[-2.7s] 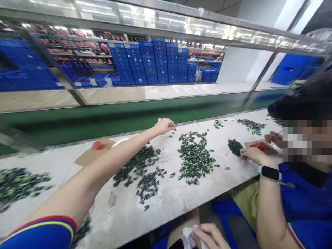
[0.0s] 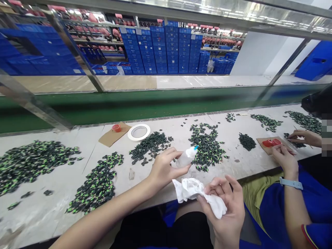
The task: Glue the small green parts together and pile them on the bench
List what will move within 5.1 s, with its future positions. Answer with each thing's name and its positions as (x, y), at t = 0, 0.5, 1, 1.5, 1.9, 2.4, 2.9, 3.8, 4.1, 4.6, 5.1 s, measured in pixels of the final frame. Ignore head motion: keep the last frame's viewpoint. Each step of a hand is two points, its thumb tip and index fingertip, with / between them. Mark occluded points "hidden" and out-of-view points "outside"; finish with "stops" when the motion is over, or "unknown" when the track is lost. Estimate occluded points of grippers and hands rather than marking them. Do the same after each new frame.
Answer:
crumpled white tissue: (197, 194) (183, 184) (194, 183) (187, 203) (194, 193) (193, 189) (188, 189) (189, 183) (184, 198) (189, 180) (177, 201)
glue bottle with blue tip: (187, 157) (178, 174) (174, 180) (177, 181) (174, 184) (174, 183) (172, 182) (175, 178) (169, 173) (170, 180) (168, 177)
left hand: (188, 163)/(186, 159) (182, 177)/(179, 177) (181, 181)/(177, 176) (178, 180)/(174, 174) (180, 188)/(178, 180) (181, 191)/(182, 186) (178, 190)/(182, 184) (170, 186)/(175, 176) (167, 182)/(170, 177) (167, 190)/(173, 186) (165, 187)/(169, 181)
right hand: (201, 196)/(224, 177) (191, 173)/(218, 159) (200, 173)/(216, 158) (195, 192)/(227, 176) (197, 177)/(214, 159) (197, 185)/(211, 179) (175, 210)/(186, 177) (184, 184)/(183, 175) (181, 201)/(180, 198) (194, 184)/(183, 175) (178, 198)/(173, 201)

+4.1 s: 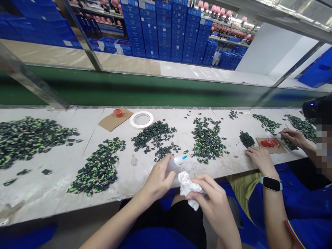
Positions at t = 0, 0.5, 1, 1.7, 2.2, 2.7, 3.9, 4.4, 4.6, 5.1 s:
crumpled white tissue: (189, 187) (196, 171) (183, 189) (198, 177) (195, 182) (202, 189) (197, 177) (183, 178) (185, 174) (209, 172)
glue bottle with blue tip: (175, 163) (177, 170) (174, 167) (174, 173) (176, 176) (172, 171) (172, 172) (174, 167) stops
left hand: (171, 172)/(174, 167) (172, 179)/(178, 175) (169, 176)/(173, 170) (169, 184)/(173, 179) (171, 184)/(175, 183) (169, 182)/(172, 177) (169, 173)/(179, 176) (173, 174)/(172, 163) (173, 173)/(171, 163) (173, 172)/(169, 166)
right hand: (187, 189)/(185, 187) (201, 176)/(191, 166) (184, 187)/(180, 189) (198, 183)/(195, 165) (194, 180)/(185, 169) (196, 190)/(196, 178) (193, 174)/(190, 167) (181, 173)/(175, 163) (184, 168)/(178, 160) (207, 166)/(210, 164)

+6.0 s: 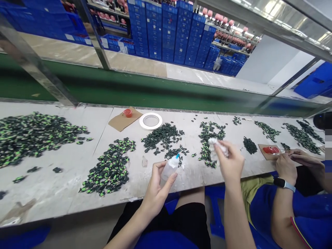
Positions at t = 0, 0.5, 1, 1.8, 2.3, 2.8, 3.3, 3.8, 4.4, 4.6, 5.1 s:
crumpled white tissue: (218, 147) (211, 109) (211, 109) (222, 110) (221, 112) (217, 114) stops
glue bottle with blue tip: (171, 168) (153, 173) (162, 170) hidden hidden (161, 155) (167, 154) (166, 157) stops
left hand: (174, 171)/(168, 165) (157, 174)/(150, 170) (168, 172)/(161, 168) unknown
right hand: (215, 145)/(215, 142) (216, 105)/(217, 102) (210, 147)/(211, 142) (220, 112)/(225, 108) (220, 111)/(223, 110) (208, 139)/(210, 135) (191, 154)/(195, 143) (188, 158)/(194, 146) (186, 163)/(197, 147) (186, 164)/(195, 149) (210, 154)/(193, 145)

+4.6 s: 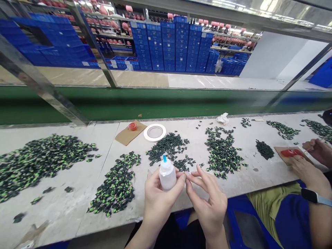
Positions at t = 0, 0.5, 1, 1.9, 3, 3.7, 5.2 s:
glue bottle with blue tip: (167, 174) (166, 173) (162, 169) (201, 183) (191, 186) (189, 186) (202, 190)
left hand: (184, 174)/(176, 173) (184, 173)/(177, 172) (176, 164)/(175, 165) (203, 194)/(196, 174) (184, 185)/(177, 171) (183, 185)/(175, 173) (137, 161)/(140, 161)
right hand: (190, 181)/(197, 164) (217, 167)/(197, 157) (227, 164)/(198, 156) (208, 184)/(195, 192) (197, 187)/(187, 185) (193, 191)/(183, 185) (209, 180)/(199, 186)

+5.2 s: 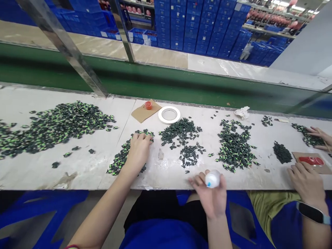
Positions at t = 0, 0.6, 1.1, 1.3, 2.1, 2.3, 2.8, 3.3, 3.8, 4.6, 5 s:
glue bottle with blue tip: (212, 180) (210, 167) (196, 166) (194, 166) (194, 165) (194, 165) (194, 165) (215, 159) (211, 161) stops
small dark green piece: (187, 172) (187, 172) (187, 172) (187, 172) (187, 172) (187, 172) (187, 172) (187, 172) (187, 172) (181, 168) (181, 169)
left hand: (151, 140)/(154, 141) (169, 169)/(177, 166) (171, 166)/(173, 160) (171, 166)/(174, 160) (171, 166)/(173, 163) (171, 166)/(173, 164) (171, 166)/(173, 164) (171, 167)/(174, 164) (171, 166)/(174, 165) (174, 170)/(179, 168) (177, 170)/(181, 170)
right hand: (222, 172)/(209, 176) (218, 164)/(209, 164) (196, 164)/(196, 169) (195, 163)/(196, 169) (194, 163)/(196, 171) (195, 162)/(197, 171) (195, 162)/(197, 170) (207, 163)/(220, 163) (198, 172)/(197, 169) (184, 169)/(181, 169) (184, 170)/(181, 171)

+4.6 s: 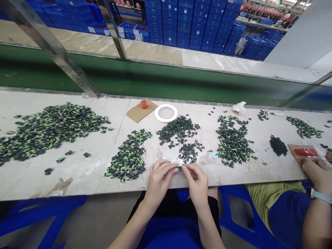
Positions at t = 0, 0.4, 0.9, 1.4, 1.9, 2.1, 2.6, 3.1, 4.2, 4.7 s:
glue bottle with blue tip: (210, 158) (210, 158) (210, 158) (210, 158) (210, 158) (210, 158) (210, 158) (210, 158) (214, 162) (203, 170)
small green and black part: (178, 168) (179, 169) (185, 169) (187, 172) (188, 173) (187, 173) (186, 172) hidden hidden hidden
small dark green piece: (181, 167) (180, 168) (186, 168) (188, 171) (189, 173) (188, 172) (187, 172) hidden hidden hidden
small green and black part: hidden hidden hidden hidden hidden hidden hidden hidden (152, 152) (176, 166)
left hand: (174, 168)/(178, 167) (176, 169)/(180, 168) (183, 171)/(186, 168) (184, 173)/(188, 171) (184, 176)/(188, 175) (184, 175)/(188, 173) (183, 174)/(186, 174) (161, 156)/(162, 152) (152, 152)/(155, 153) (174, 166)/(175, 163)
right hand: (183, 167)/(181, 168) (184, 168)/(181, 170) (189, 171)/(185, 172) (191, 174)/(188, 172) (190, 176)/(187, 175) (189, 176)/(187, 174) (192, 174)/(187, 174) (227, 169)/(225, 166) (204, 162)/(209, 158) (200, 174)/(202, 172)

